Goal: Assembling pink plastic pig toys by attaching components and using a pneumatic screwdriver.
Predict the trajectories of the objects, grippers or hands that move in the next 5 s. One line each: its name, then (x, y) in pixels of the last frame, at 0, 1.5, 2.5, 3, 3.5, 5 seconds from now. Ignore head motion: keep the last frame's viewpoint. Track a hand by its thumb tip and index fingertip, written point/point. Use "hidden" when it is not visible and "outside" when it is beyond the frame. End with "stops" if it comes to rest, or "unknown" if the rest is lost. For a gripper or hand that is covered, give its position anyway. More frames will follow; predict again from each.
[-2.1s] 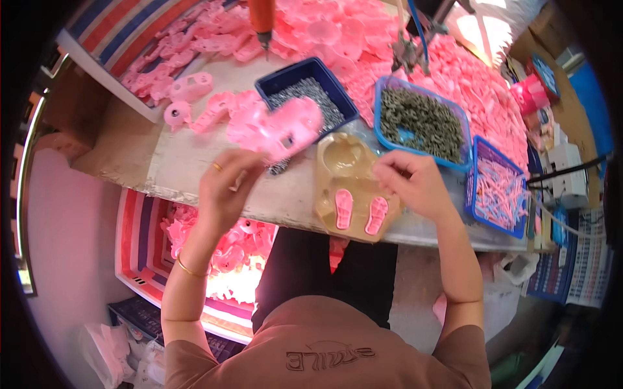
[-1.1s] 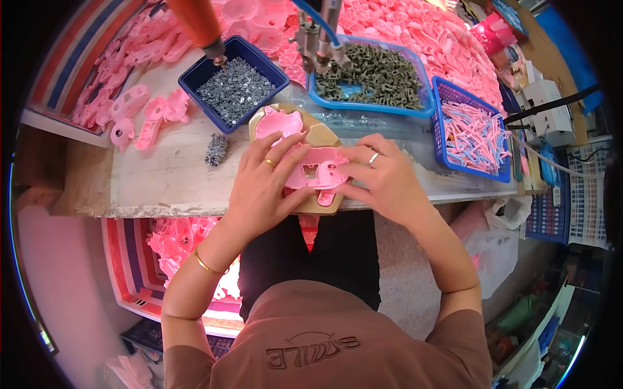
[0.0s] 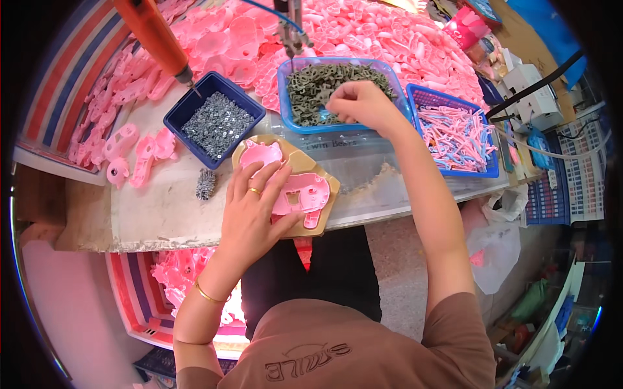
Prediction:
pink pig body shell: (290, 183) (275, 174) (275, 174) (269, 177) (271, 174) (263, 194)
orange electric screwdriver: (156, 35) (156, 35) (156, 35) (156, 35) (156, 35) (191, 59)
gray-green plastic connector: hidden (306, 193) (284, 193) (273, 194) stops
thin pink plastic rod: hidden (321, 187) (299, 190) hidden hidden (301, 192)
left hand: (294, 213)/(289, 168) (302, 177)/(308, 180) (270, 176)/(279, 174) (257, 203)/(258, 189) (275, 218)/(274, 202) (225, 140)/(222, 134)
right hand: (327, 107)/(328, 109) (324, 195)/(326, 190) (297, 199)/(291, 185) (284, 199)/(286, 190) (285, 198)/(285, 190) (130, 57)/(154, 12)

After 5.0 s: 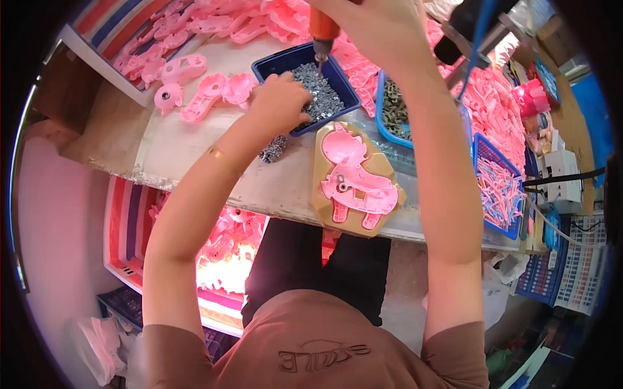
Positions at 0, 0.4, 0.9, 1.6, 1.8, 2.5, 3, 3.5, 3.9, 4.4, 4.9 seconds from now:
orange electric screwdriver: (324, 21) (350, 44) (424, 81) (457, 116) (456, 118) (446, 123) (335, 39) stops
black and silver pneumatic screwdriver: (472, 37) (472, 37) (472, 37) (472, 37) (472, 37) (472, 37) (472, 37) (447, 79) (424, 106) (480, 67) (424, 21)
left hand: (301, 112)/(300, 105) (309, 108)/(305, 104) (356, 180)/(350, 169) (357, 212)/(367, 192) (357, 211)/(366, 192) (357, 210)/(366, 191) (345, 213)/(354, 195) (340, 216)/(352, 190) (345, 214)/(351, 188) (336, 211)/(337, 195) (211, 251)/(212, 222)
right hand: outside (316, 19)/outside (365, 112)/(366, 79) (404, 141)/(404, 116) (402, 143)/(403, 119) (398, 146)/(401, 135) (495, 52)/(482, 36) outside (448, 80)/(409, 65) (464, 16)/(472, 2) (485, 76)/(484, 75)

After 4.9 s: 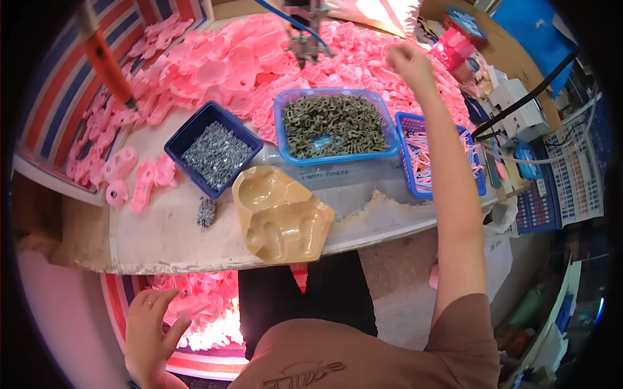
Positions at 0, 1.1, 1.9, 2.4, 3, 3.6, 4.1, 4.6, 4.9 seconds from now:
pink pig body shell: (152, 178) (152, 178) (152, 178) (152, 178) (178, 188) (274, 211) (279, 215) stops
pink pig leg piece: hidden (336, 206) (306, 228) (307, 248) stops
pink pig leg piece: hidden hidden (311, 122) (273, 242) (276, 250) stops
left hand: (185, 318)/(176, 295) (327, 249)/(339, 225) (309, 265)/(314, 243) (204, 244)/(199, 230) (166, 235)/(177, 220) (278, 250)/(244, 200) (284, 256)/(264, 202) (292, 241)/(286, 203) (292, 241)/(282, 205)
right hand: (386, 51)/(386, 50) (346, 117)/(342, 120) (319, 108)/(316, 97) (271, 236)/(271, 222) (257, 221)/(250, 189) (295, 242)/(278, 219) (314, 239)/(298, 206) (318, 238)/(308, 204) (338, 159)/(335, 145)

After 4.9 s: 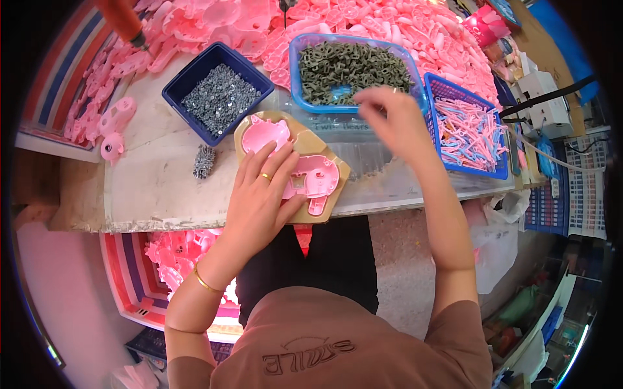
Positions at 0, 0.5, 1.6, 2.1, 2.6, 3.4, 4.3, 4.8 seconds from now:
pink pig body shell: (294, 165) (294, 165) (285, 157) (285, 157) (285, 157) (285, 157) (276, 158) (275, 152)
gray-green plastic connector: hidden hidden (305, 155) (306, 166) (324, 169) (311, 178) (284, 174) (283, 175)
thin pink plastic rod: hidden hidden hidden (457, 117) (348, 164) (327, 177) hidden hidden
left hand: (300, 196)/(294, 155) (300, 198)/(294, 155) (314, 158)/(320, 144) (303, 155)/(309, 155) (320, 153)/(326, 155) (305, 162)/(314, 163) (253, 168)/(256, 158) (269, 199)/(272, 182)
right hand: (360, 112)/(358, 97) (345, 88)/(346, 85) (443, 123)/(450, 124) (459, 113)/(456, 113) (365, 167)/(364, 160) (323, 183)/(316, 168) (287, 184)/(293, 172) (288, 177)/(282, 167)

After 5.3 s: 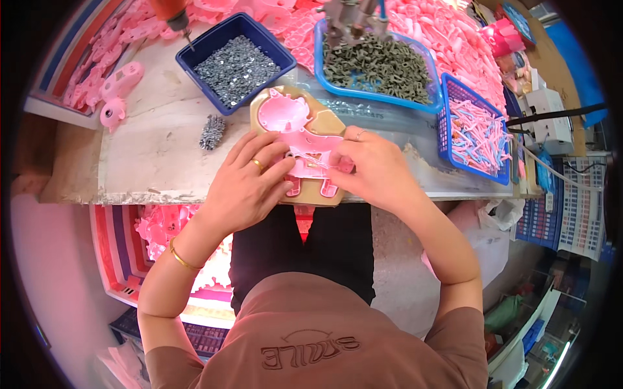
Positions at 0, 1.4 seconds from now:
orange electric screwdriver: (172, 12) outside
left hand: (286, 184)/(289, 162) (252, 91)/(252, 84)
right hand: (334, 174)/(342, 166) outside

